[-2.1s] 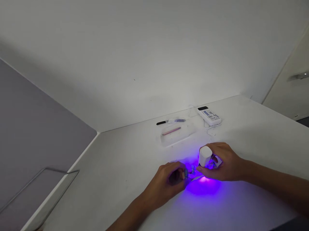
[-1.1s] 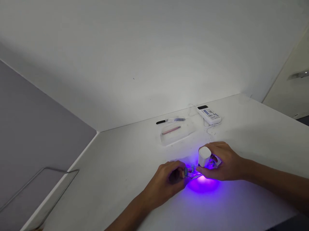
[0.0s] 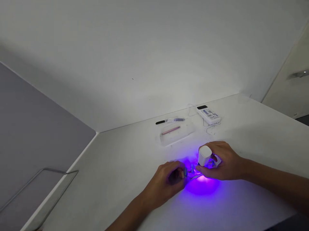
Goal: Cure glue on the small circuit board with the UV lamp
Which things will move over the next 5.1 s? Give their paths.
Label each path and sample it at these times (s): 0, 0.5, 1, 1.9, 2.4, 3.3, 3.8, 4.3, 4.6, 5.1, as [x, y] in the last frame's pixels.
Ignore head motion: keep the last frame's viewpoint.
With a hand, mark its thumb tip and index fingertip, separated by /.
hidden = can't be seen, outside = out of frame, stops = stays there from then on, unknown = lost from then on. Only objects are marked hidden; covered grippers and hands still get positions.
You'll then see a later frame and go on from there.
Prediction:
white handheld UV lamp: [205, 156] [205, 155] [206, 152] [208, 144] [209, 144] [209, 151] [208, 151] [208, 154] [207, 158] [207, 158]
right hand: [196, 165]/[202, 163] [197, 164]/[204, 163] [197, 159]/[204, 160] [200, 149]/[205, 148] [201, 148]/[204, 145] [199, 159]/[206, 160] [199, 160]/[206, 161] [198, 162]/[206, 163] [198, 165]/[205, 165] [197, 165]/[204, 164]

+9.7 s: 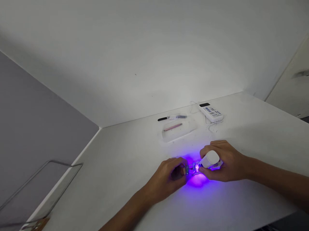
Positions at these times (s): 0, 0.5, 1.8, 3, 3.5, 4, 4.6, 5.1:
white handheld UV lamp: [210, 159] [209, 161] [210, 155] stops
right hand: [199, 166]/[202, 163] [199, 167]/[201, 163] [200, 161]/[207, 162] stops

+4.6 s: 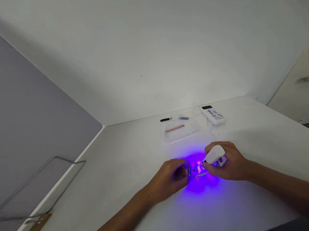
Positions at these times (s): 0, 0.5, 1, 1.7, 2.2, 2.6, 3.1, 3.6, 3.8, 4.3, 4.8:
white handheld UV lamp: [213, 155] [213, 156] [213, 155] [214, 152] [212, 155] [212, 158] [215, 149] [216, 146] [209, 150] [211, 149] [210, 142]
left hand: [189, 176]/[188, 177] [189, 176]/[188, 177] [190, 176]/[189, 176] [193, 176]/[187, 176] [195, 176]/[190, 177] [196, 176]/[190, 178] [195, 175]/[188, 177] [194, 174]/[187, 176] [192, 175]/[188, 176] [192, 175]/[190, 176] [193, 172]/[190, 174]
right hand: [203, 161]/[210, 163] [203, 161]/[210, 163] [204, 161]/[211, 163] [206, 158]/[210, 159] [201, 164]/[208, 163] [199, 167]/[206, 166] [203, 154]/[211, 159] [203, 153]/[211, 154] [199, 159]/[205, 157] [200, 158]/[202, 158] [202, 152]/[201, 153]

